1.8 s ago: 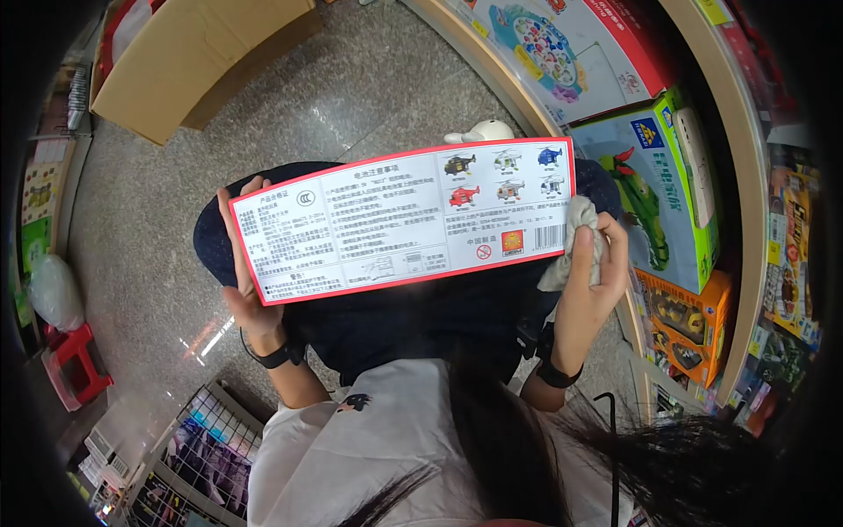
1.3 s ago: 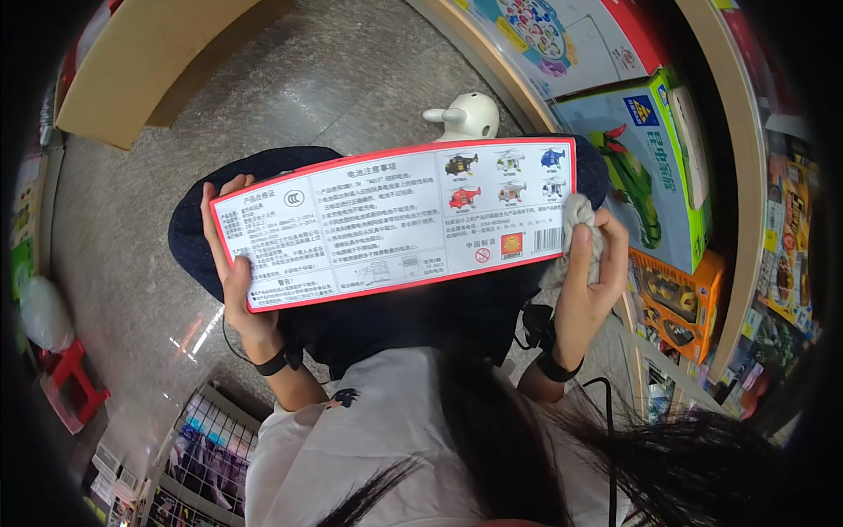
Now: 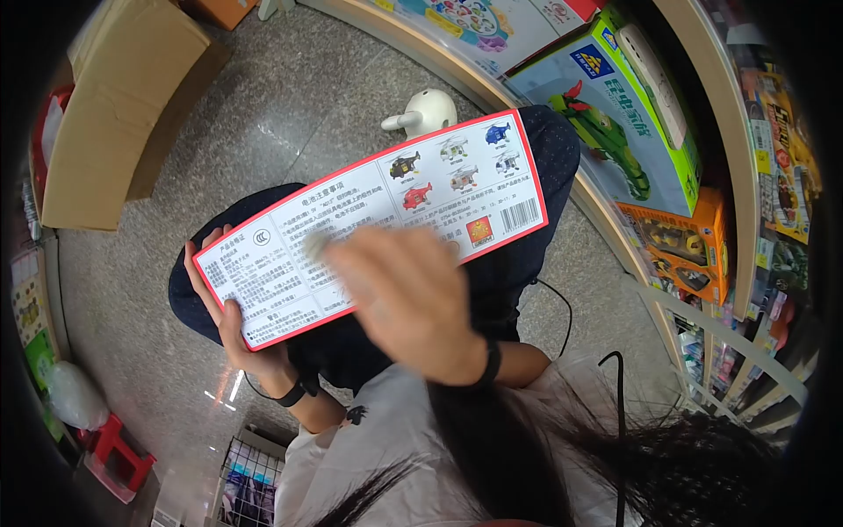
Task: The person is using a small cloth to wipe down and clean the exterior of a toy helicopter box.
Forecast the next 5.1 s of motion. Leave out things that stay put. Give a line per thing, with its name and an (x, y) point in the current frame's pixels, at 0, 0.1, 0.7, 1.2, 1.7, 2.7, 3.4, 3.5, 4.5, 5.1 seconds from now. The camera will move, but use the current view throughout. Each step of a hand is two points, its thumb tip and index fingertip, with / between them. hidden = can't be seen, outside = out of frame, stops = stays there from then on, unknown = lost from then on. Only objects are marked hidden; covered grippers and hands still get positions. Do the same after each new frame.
red and white toy helicopter box: (371, 224) (370, 227) (368, 226) (359, 233) (358, 235) (367, 229) (368, 224) (367, 224) (366, 237) (362, 232)
small gray cloth: (320, 246) (281, 306) (348, 273) (456, 260) (512, 239) (520, 151) (542, 199) (535, 197) (310, 288) (532, 187)
right hand: (358, 269)/(346, 239) (327, 316)/(305, 285) (379, 283)/(371, 260) (436, 255)/(435, 236) (482, 240)/(491, 223) (517, 154)/(512, 134) (525, 187)/(532, 169) (515, 187)/(524, 170) (341, 298)/(323, 286) (513, 171)/(524, 160)

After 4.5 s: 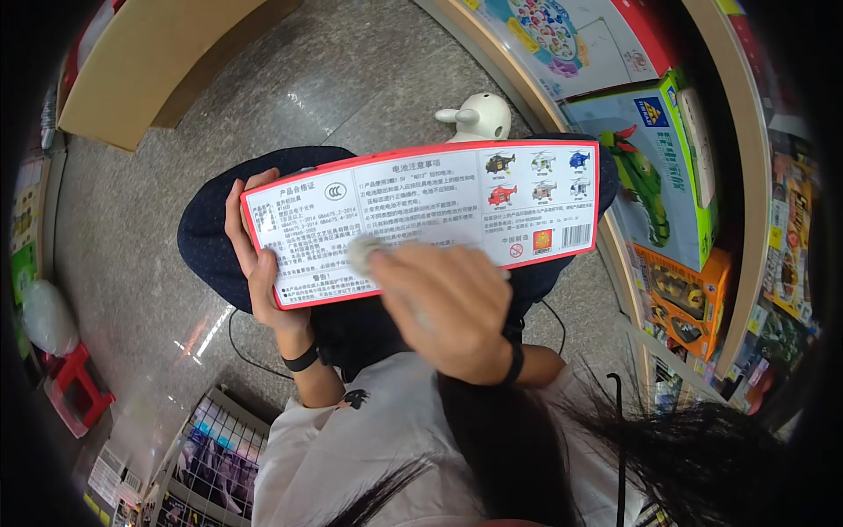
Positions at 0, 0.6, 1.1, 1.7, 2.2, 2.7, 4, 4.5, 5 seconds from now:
small gray cloth: (366, 256) (593, 212) (339, 214) (281, 239) (578, 179) (552, 175) (260, 253) (324, 275) (594, 251)
left hand: (263, 250)/(235, 176) (249, 250)/(235, 177) (225, 252)/(234, 176) (254, 255)/(239, 173) (260, 249)/(241, 170) (256, 249)/(240, 172) (218, 255)/(239, 175) (241, 246)/(241, 174) (254, 247)/(239, 173)
right hand: (393, 273)/(385, 256) (579, 192)/(593, 186) (355, 237)/(355, 216) (310, 261)/(299, 234) (564, 160)/(572, 151) (541, 157)/(550, 148) (293, 279)/(277, 252) (361, 300)/(342, 279) (581, 245)/(589, 227)

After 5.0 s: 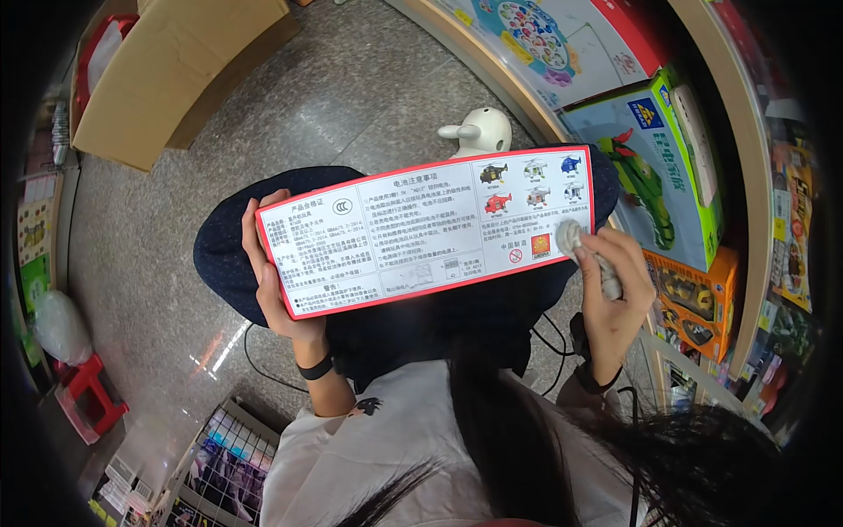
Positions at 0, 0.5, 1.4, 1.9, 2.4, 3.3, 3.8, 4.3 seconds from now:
small gray cloth: (590, 257) (593, 197) (322, 302) (354, 256) (553, 188) (600, 184) (598, 191) (584, 217)
right hand: (577, 252)/(583, 234) (584, 182)/(592, 171) (364, 312)/(339, 291) (388, 282)/(373, 251) (535, 182)/(543, 160) (588, 166)/(595, 158) (586, 179)/(591, 163) (587, 221)/(587, 205)

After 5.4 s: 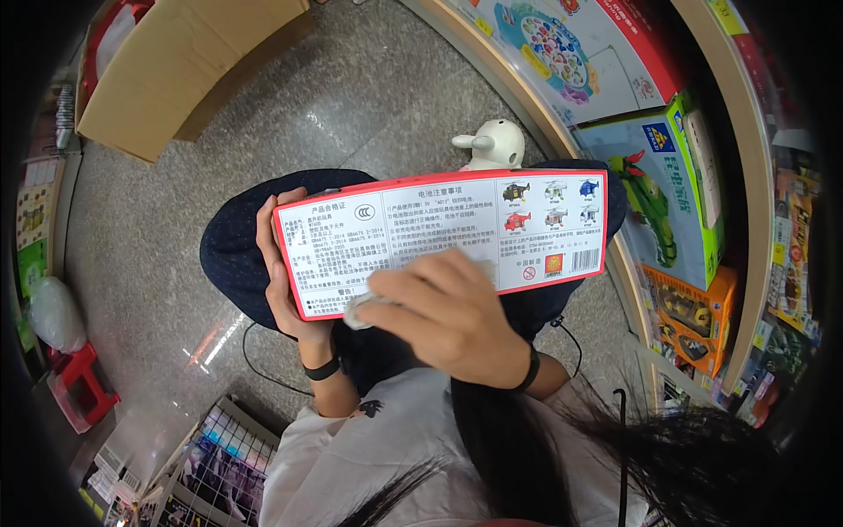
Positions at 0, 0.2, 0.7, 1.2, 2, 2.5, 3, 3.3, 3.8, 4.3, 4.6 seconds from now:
small gray cloth: (357, 312) (318, 312) (289, 300) (272, 265) (608, 190) (608, 221) (600, 276) (596, 284) (594, 287) (587, 289) (585, 291)
right hand: (394, 317)/(372, 305) (347, 326)/(330, 308) (313, 310)/(297, 278) (297, 271)/(282, 229) (600, 176)/(607, 163) (606, 217)/(608, 201) (600, 275)/(599, 260) (601, 283)/(594, 270) (604, 288)/(594, 276) (597, 291)/(593, 280) (598, 291)/(592, 284)

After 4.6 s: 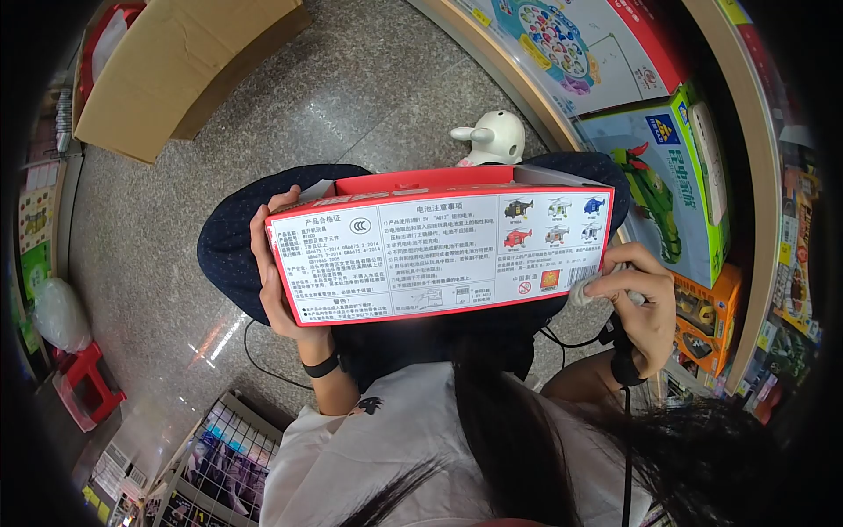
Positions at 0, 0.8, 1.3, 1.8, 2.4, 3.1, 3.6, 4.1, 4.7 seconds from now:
red and white toy helicopter box: (440, 252) (437, 237) (437, 238) (436, 225) (435, 232) hidden hidden (437, 224) (440, 226)
small gray cloth: (585, 290) (563, 282) (446, 301) (342, 313) (271, 291) (252, 220) (250, 217) (415, 189) (595, 181)
left hand: (274, 270)/(256, 195) (266, 257)/(260, 187) (265, 257)/(260, 187) (258, 239)/(261, 178) (260, 257)/(261, 185) unknown
right hand: (598, 290)/(592, 283) (572, 287)/(558, 272) (474, 303)/(449, 297) (353, 324)/(332, 304) (295, 291)/(282, 268) (277, 226)/(265, 187) (271, 230)/(264, 193) (280, 222)/(281, 190) (585, 160)/(592, 154)

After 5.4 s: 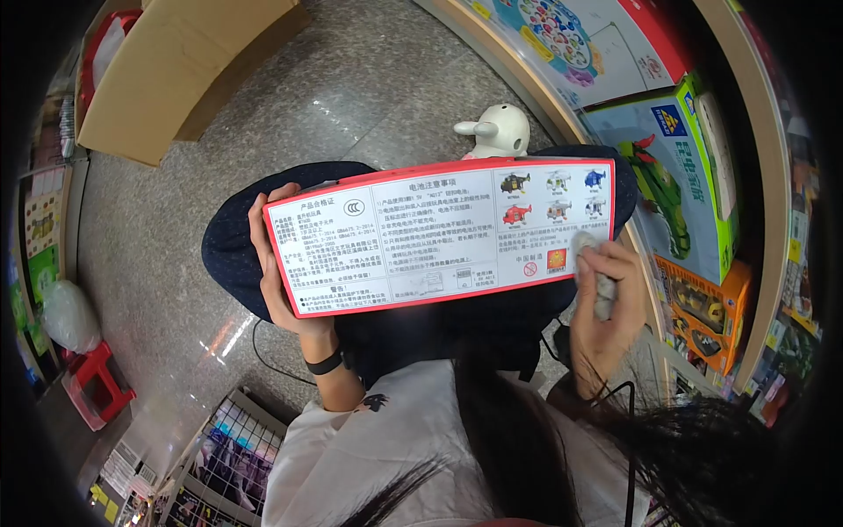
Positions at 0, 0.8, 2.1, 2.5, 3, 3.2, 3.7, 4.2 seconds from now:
small gray cloth: (595, 270) (375, 278) (613, 205) (311, 239) (571, 209) (617, 197) (599, 285) (398, 289)
right hand: (580, 261)/(588, 252) (403, 294)/(392, 279) (591, 182)/(600, 172) (327, 275)/(324, 263) (541, 204)/(542, 192) (597, 187)/(602, 178) (595, 291)/(596, 281) (422, 303)/(409, 295)

